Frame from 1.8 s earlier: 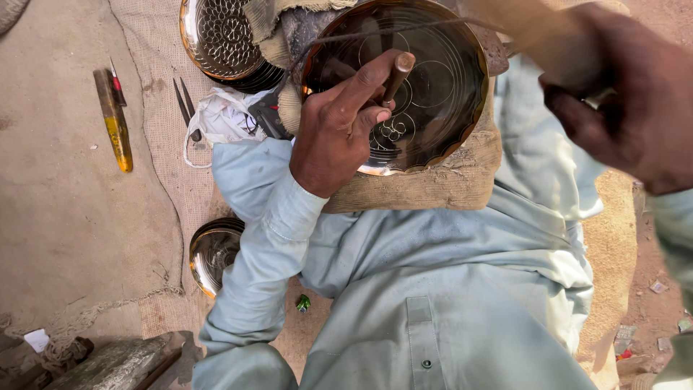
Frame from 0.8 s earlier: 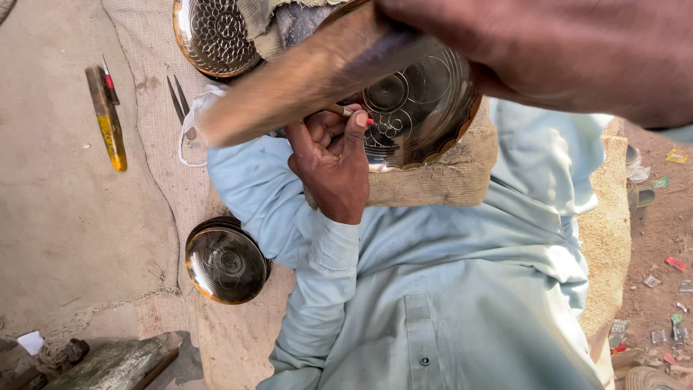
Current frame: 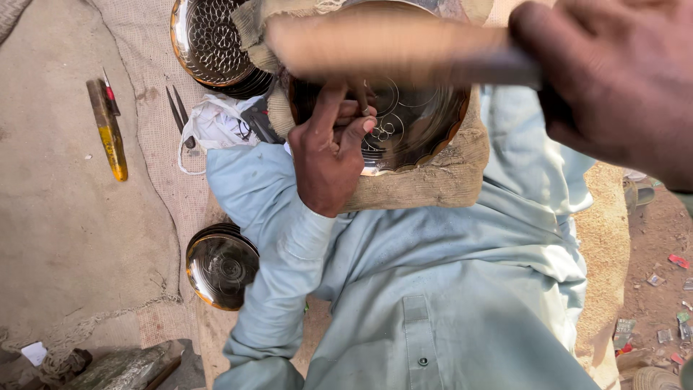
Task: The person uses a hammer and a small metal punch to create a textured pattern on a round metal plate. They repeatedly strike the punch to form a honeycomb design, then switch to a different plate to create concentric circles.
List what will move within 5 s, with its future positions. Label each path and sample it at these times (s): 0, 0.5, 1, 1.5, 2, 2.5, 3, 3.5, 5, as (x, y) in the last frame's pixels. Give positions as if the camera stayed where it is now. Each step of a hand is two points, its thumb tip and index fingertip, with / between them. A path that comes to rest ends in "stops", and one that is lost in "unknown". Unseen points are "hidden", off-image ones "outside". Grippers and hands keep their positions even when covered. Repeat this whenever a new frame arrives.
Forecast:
wooden mallet stick: (401, 49) (550, 147) (491, 197) (476, 92) (426, 58) (370, 19) (490, 112) (494, 188) (384, 70)
small punch with wooden handle: (362, 97) (429, 121) (435, 159) (327, 131) (327, 134) (345, 109) (399, 113) (435, 151) (335, 139)
left hand: (374, 115)/(354, 80) (388, 141)/(436, 100) (375, 150)/(451, 147) (357, 133)/(320, 119) (352, 134)/(305, 120) (369, 126)/(339, 94) (383, 129)/(415, 80) (400, 149)/(458, 132) (366, 143)/(323, 125)
right hand: (545, 84)/(526, 36) (506, 200)/(550, 160) (482, 243)/(508, 216) (532, 148)/(548, 95) unknown

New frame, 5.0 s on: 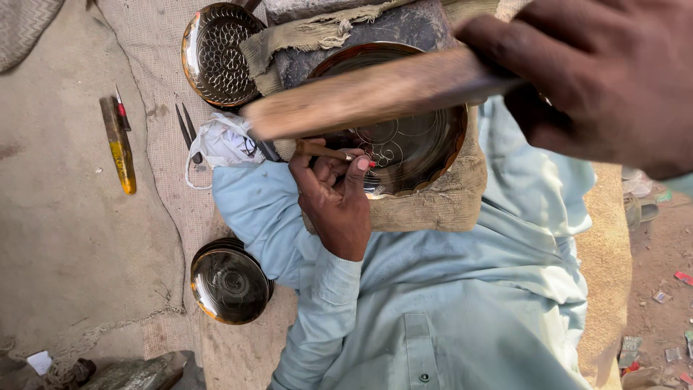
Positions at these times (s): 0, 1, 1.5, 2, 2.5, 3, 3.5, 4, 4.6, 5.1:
wooden mallet stick: (379, 92) (483, 70) (524, 199) (500, 192) (519, 159) (430, 84) (341, 80) (482, 104) (552, 201) (630, 211)
small punch with wooden handle: (334, 154) (395, 121) (435, 160) (444, 164) (434, 155) (345, 153) (350, 146) (400, 139) (448, 180) (461, 173)
left hand: (363, 158)/(322, 141) (385, 150)/(393, 102) (399, 167)/(452, 144) (404, 167)/(470, 148) (396, 162)/(454, 128) (370, 159)/(332, 143) (377, 156)/(335, 128) (395, 154)/(406, 108) (413, 177)/(473, 163) (422, 165)/(487, 161)
right hand: (512, 96)/(467, 32) (561, 144)/(563, 82) (509, 236)/(536, 205) (503, 237)/(532, 207) (538, 209)/(562, 181) (544, 88)/(521, 42) (489, 73)/(452, 36) (573, 125)/(571, 76) (533, 220)/(560, 194) (543, 213)/(577, 206)

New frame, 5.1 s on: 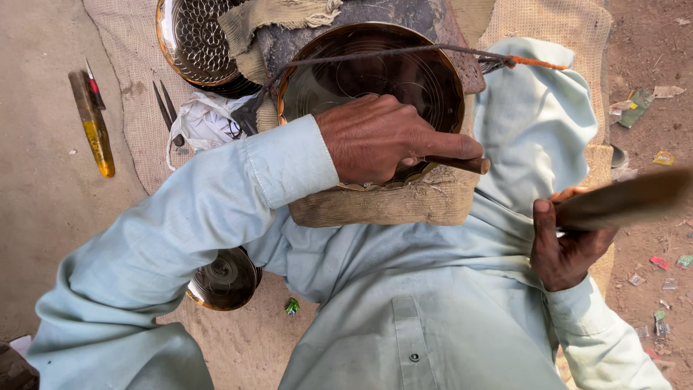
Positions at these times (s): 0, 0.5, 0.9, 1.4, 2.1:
wooden mallet stick: (623, 202) (521, 121) (438, 63) (348, 99) (411, 67)
small punch with wooden handle: (455, 163) (423, 130) (371, 125) (347, 143) (376, 120)
left hand: (414, 152)/(482, 150) (385, 141)/(438, 98) (375, 138)/(354, 90) (368, 143)/(329, 129) (381, 137)/(362, 96)
right hand: (535, 201)/(570, 195) (555, 151)/(593, 114) (559, 66)/(523, 18) (491, 63)/(432, 30) (540, 70)/(512, 34)

